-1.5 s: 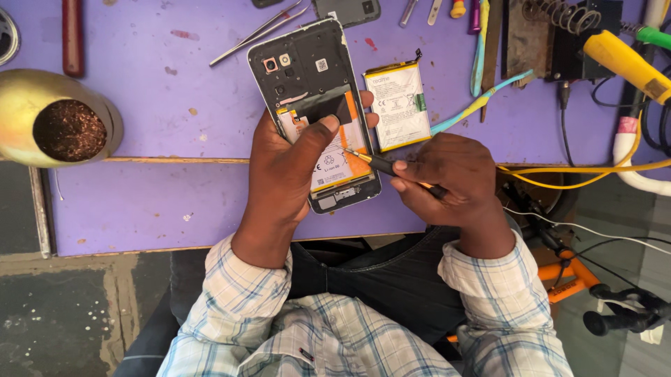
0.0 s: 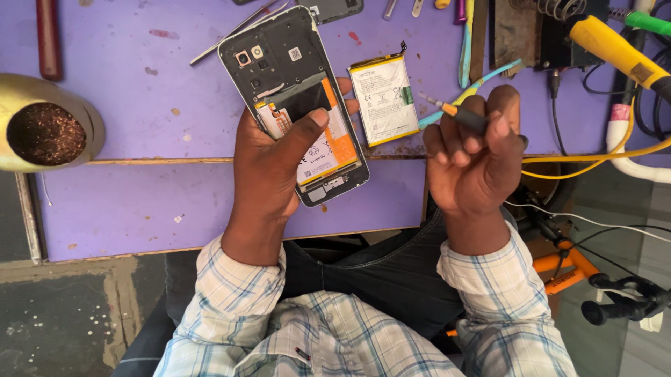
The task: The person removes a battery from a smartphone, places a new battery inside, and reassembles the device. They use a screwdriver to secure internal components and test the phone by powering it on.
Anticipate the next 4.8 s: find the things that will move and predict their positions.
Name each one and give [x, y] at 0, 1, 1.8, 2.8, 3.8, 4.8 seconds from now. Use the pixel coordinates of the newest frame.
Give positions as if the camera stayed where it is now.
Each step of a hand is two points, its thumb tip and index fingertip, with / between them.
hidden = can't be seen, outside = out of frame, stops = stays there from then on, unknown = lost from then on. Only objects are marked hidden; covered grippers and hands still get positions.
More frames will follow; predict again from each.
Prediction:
black smartphone: [295, 106] [306, 110] [354, 90] [360, 101] [352, 106] [361, 113]
black and orange screwdriver: [469, 119] [350, 145] [407, 153] [442, 121] [459, 148] [445, 179]
left hand: [322, 115]/[319, 76] [235, 60]/[343, 42] [323, 48]/outside [363, 94]/[349, 31] [369, 103]/[352, 41] [371, 108]/[359, 55]
right hand: [510, 113]/[489, 134] [341, 172]/[340, 155] [355, 204]/[389, 144] [342, 201]/[444, 126] [377, 220]/[463, 144] [418, 166]/[432, 145]

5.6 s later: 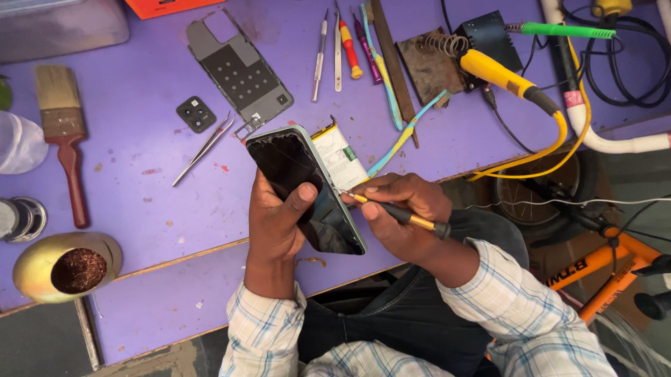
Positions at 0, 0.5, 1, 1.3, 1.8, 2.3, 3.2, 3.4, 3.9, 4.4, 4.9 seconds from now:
black smartphone: [305, 191] [305, 191] [305, 192] [304, 191] [311, 187] [315, 189] [322, 189] [319, 181] [322, 183] [319, 182] [308, 176]
black and orange screwdriver: [398, 214] [396, 215] [397, 217] [396, 210] [400, 202] [402, 206] [406, 208] [399, 197] stops
left hand: [309, 185]/[295, 146] [309, 186]/[294, 138] [312, 189]/[296, 143] [313, 189]/[297, 147] [323, 182]/[301, 142] [327, 181]/[303, 144] [331, 179]/[313, 142] [332, 171]/[316, 128] [328, 170]/[312, 128] [324, 170]/[309, 129] [255, 154]/[286, 119]
right hand: [367, 210]/[376, 195] [366, 213]/[375, 194] [365, 213]/[370, 199] [366, 205]/[376, 194] [376, 196]/[384, 188] [378, 200]/[385, 189] [384, 198]/[390, 192] [384, 187]/[390, 181] [386, 184]/[389, 179] [382, 184]/[387, 177] [387, 192]/[380, 172]

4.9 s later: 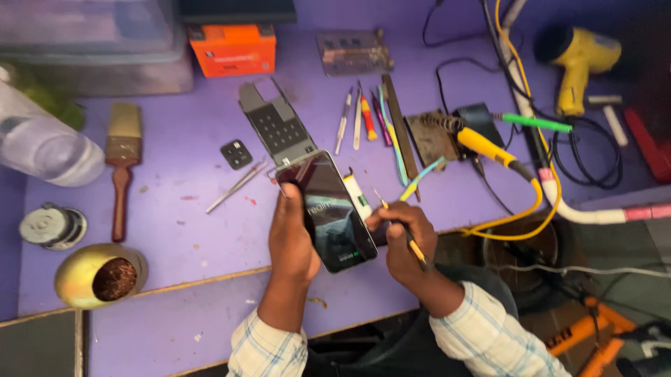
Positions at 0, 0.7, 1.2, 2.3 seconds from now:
black smartphone: [326, 212] [315, 211] stops
black and orange screwdriver: [405, 234] [384, 242] [433, 208] [370, 120]
left hand: [288, 188]/[311, 166] [253, 188]/[303, 164] [255, 190]/[309, 161] [256, 200]/[300, 168]
right hand: [391, 230]/[385, 214] [355, 251]/[362, 223] [421, 188]/[422, 179] [383, 173]/[419, 131]

